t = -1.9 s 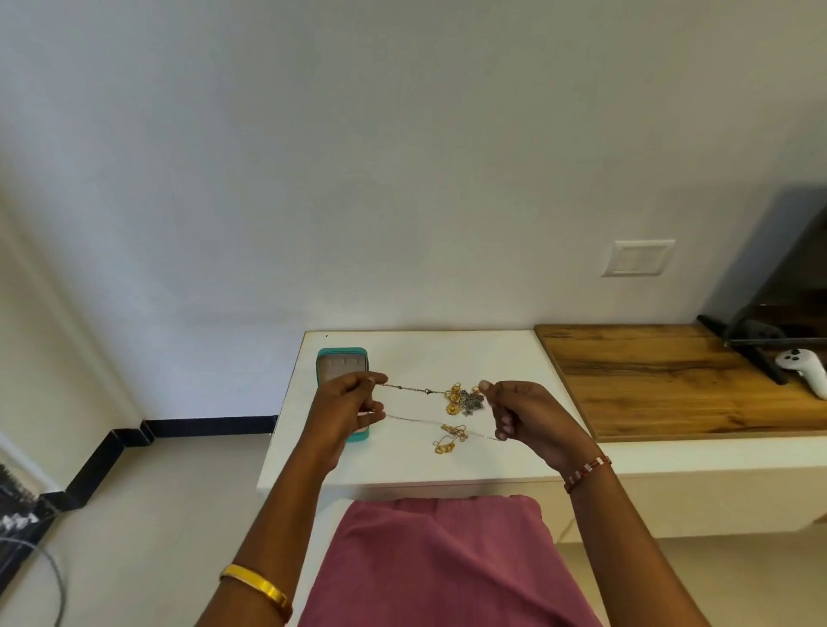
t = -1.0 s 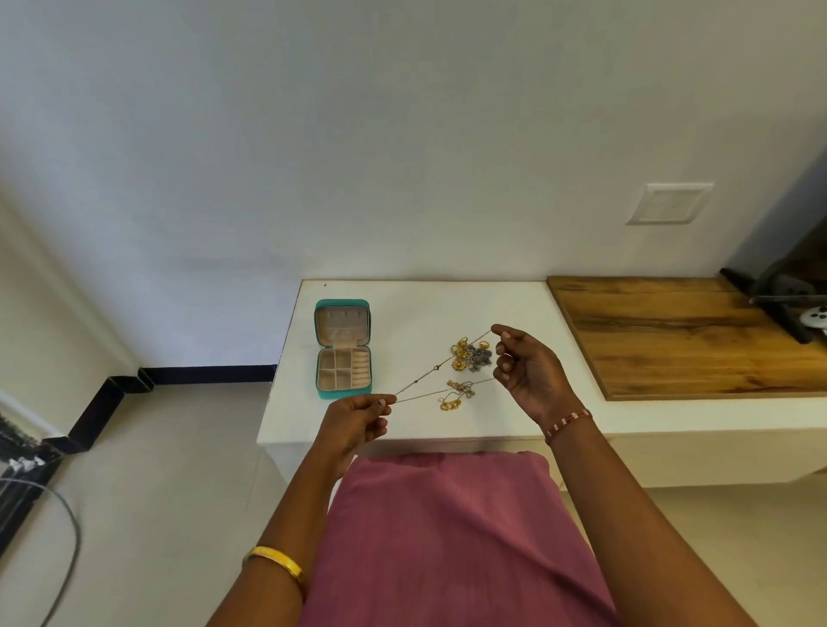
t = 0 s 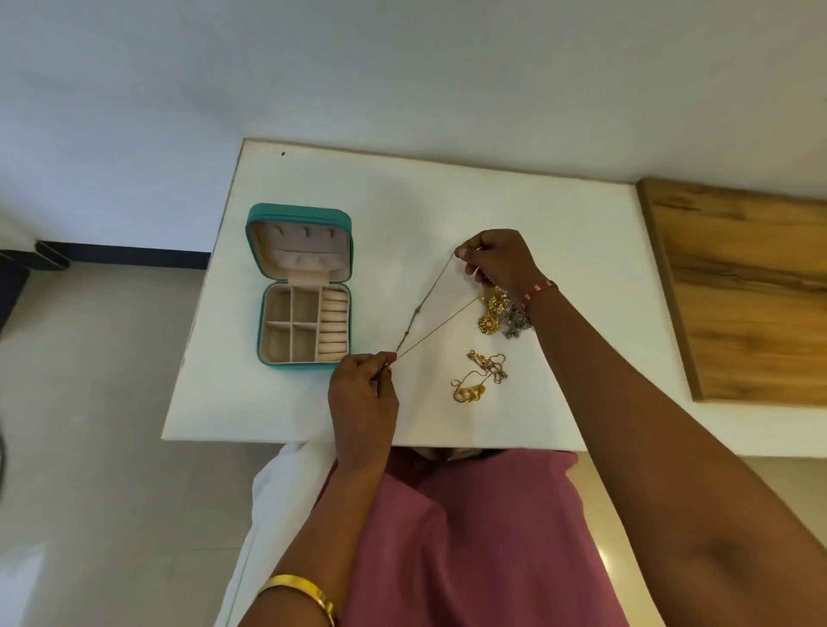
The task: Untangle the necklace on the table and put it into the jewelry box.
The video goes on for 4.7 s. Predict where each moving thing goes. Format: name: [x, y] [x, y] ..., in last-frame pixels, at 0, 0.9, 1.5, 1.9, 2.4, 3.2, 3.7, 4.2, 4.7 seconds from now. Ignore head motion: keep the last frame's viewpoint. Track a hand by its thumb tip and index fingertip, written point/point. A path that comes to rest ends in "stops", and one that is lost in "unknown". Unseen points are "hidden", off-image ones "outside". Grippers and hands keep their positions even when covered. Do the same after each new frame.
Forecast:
dark gold chain necklace with charm pendant: [483, 370] [483, 370] [483, 370] [482, 369] [480, 402] outside [451, 599] [456, 462] [449, 383]
fine gold necklace with round pendant: [470, 389] [470, 389] [470, 389] [472, 384] [493, 418] [630, 608] [583, 551] [536, 436] [513, 344]
left hand: [383, 366]/[389, 347] [406, 383]/[413, 361] [413, 396]/[426, 382] [416, 399]/[428, 385] [481, 399]/[502, 374] [528, 540]/[584, 615] [495, 483]/outside [468, 419]/[473, 463] [446, 317]/[454, 336]
right hand: [462, 253]/[462, 260] [489, 283]/[481, 279] [471, 391]/[470, 380] [481, 384]/[475, 384] [505, 383]/[498, 394] [618, 519]/[618, 560] [585, 472]/[594, 499] [567, 390]/[566, 405] [543, 296]/[546, 300]

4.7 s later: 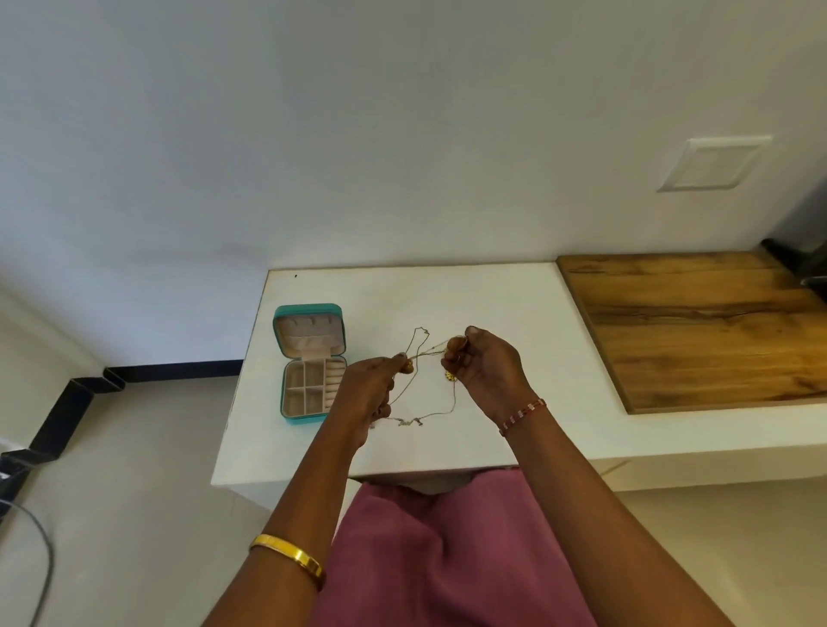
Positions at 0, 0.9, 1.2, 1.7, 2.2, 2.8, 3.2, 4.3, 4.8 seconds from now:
dark gold chain necklace with charm pendant: [413, 403] [384, 432] [384, 433] [402, 430] [396, 429] [424, 380] [423, 386] [412, 399] [407, 361]
fine gold necklace with round pendant: [447, 366] [464, 401] [464, 414] [452, 418] stops
left hand: [402, 355]/[411, 369] [376, 387]/[392, 383] [384, 388]/[406, 379] [397, 366]/[421, 368] [367, 361]/[387, 371] [342, 424]/[353, 418] [337, 444]/[350, 419] [348, 452]/[348, 440] [361, 418]/[358, 410]
right hand: [466, 335]/[462, 335] [477, 378]/[468, 377] [475, 394]/[473, 394] [426, 361]/[421, 348] [434, 341]/[438, 375] [520, 290]/[501, 297] [530, 303]/[516, 304] [469, 326]/[464, 329] [440, 299]/[436, 301]

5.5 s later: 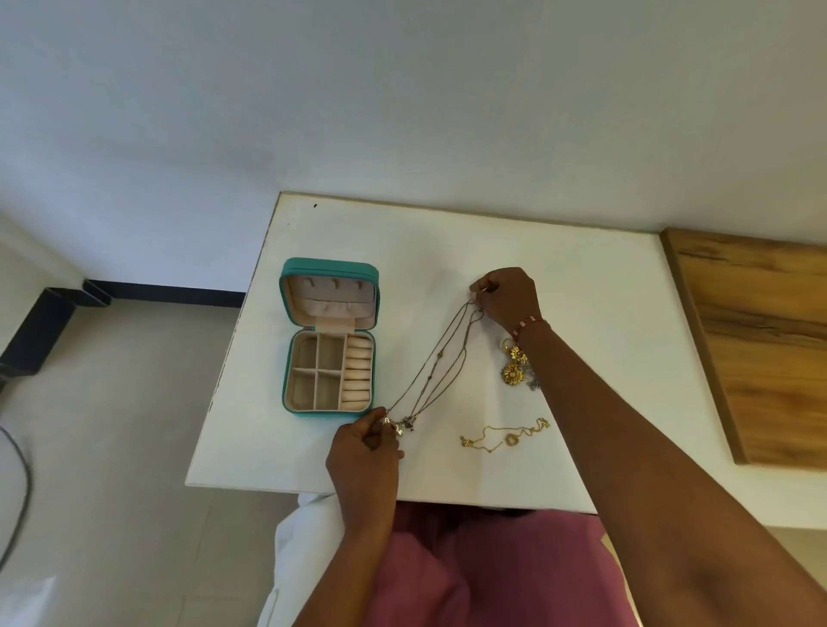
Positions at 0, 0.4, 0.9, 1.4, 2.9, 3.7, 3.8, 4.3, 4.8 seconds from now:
dark gold chain necklace with charm pendant: [433, 365] [442, 381] stops
fine gold necklace with round pendant: [505, 437] [505, 437] [505, 437] [502, 436] outside outside outside outside outside
left hand: [385, 422]/[380, 405] [398, 437]/[406, 415] [431, 467]/[452, 458] [432, 466]/[451, 456] outside unknown
right hand: [480, 294]/[474, 296] [508, 306]/[496, 299] [531, 450]/[524, 438] [523, 442]/[516, 441] outside outside outside unknown

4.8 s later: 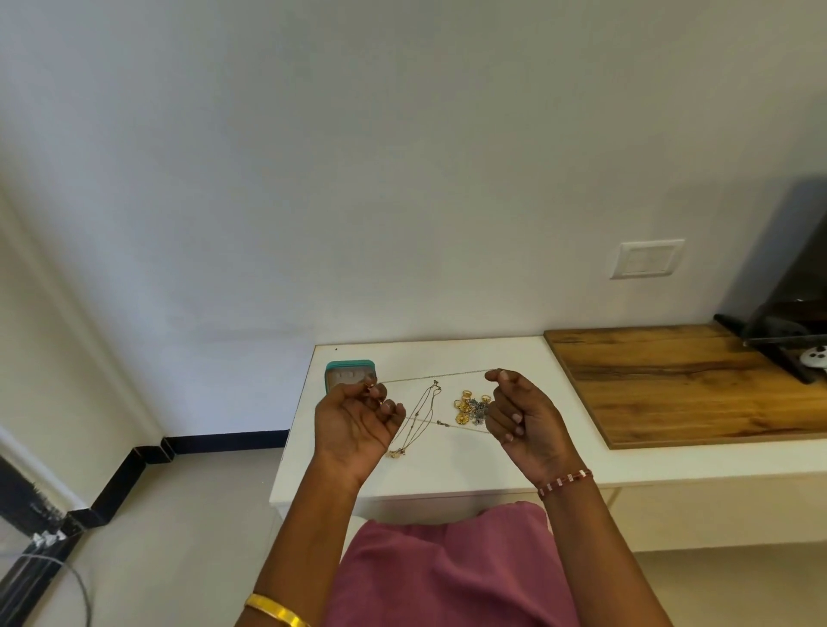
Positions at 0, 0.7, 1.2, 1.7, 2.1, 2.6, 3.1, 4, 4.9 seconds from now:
fine gold necklace with round pendant: [442, 401] [456, 428] [455, 424] [437, 399] [453, 431] [459, 439] [458, 444] [436, 434] [428, 406]
left hand: [369, 384]/[375, 379] [393, 449]/[411, 429] [399, 432]/[412, 422] [382, 403]/[385, 376] [408, 426]/[413, 412] [403, 430]/[414, 420] [391, 425]/[401, 412] [373, 445]/[379, 433] [403, 445]/[401, 435]
right hand: [498, 377]/[486, 378] [487, 384]/[478, 388] [496, 381]/[486, 386] [485, 409]/[497, 410] [515, 396]/[519, 400] [514, 406]/[513, 398] [508, 436]/[509, 432] [491, 412]/[482, 415] [443, 377]/[442, 382]

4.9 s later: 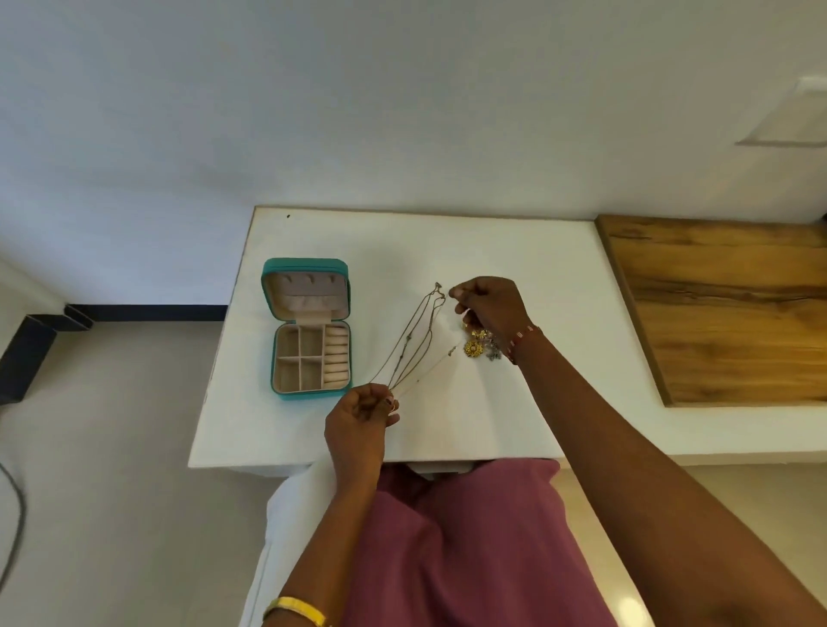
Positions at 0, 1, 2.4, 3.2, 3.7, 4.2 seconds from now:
fine gold necklace with round pendant: [433, 352] [422, 353] [414, 365] [414, 365] [414, 365] [415, 379]
left hand: [389, 398]/[387, 387] [400, 410]/[400, 397] [292, 411]/[270, 382] [335, 428]/[339, 405] [354, 424]/[361, 407] [379, 410]/[394, 413]
right hand: [457, 293]/[453, 298] [448, 298]/[444, 304] [354, 412]/[345, 379] [410, 422]/[410, 408] [408, 443]/[406, 435] [415, 403]/[413, 401]

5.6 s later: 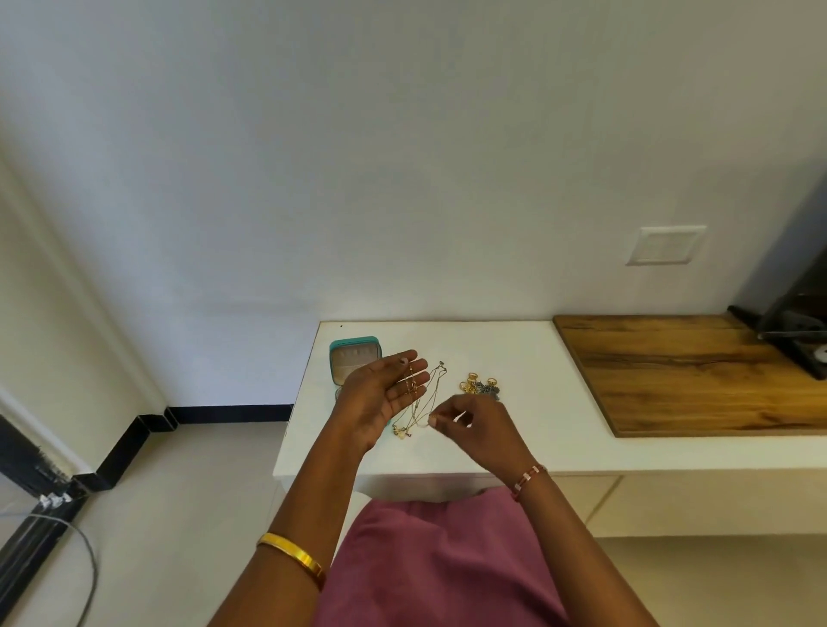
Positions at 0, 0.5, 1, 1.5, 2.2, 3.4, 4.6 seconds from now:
fine gold necklace with round pendant: [416, 399] [433, 428] [450, 416] [469, 407] [459, 418] [451, 422] [435, 435]
left hand: [408, 363]/[415, 355] [430, 374]/[439, 361] [438, 385]/[453, 388] [461, 432]/[464, 410] [406, 404]/[419, 401] [432, 395]/[447, 405] [422, 401]/[439, 398]
right hand: [429, 415]/[430, 417] [433, 394]/[439, 392] [459, 376]/[451, 380] [487, 359]/[479, 362] [508, 374]/[504, 377] [467, 356]/[440, 352] [437, 432]/[427, 419]

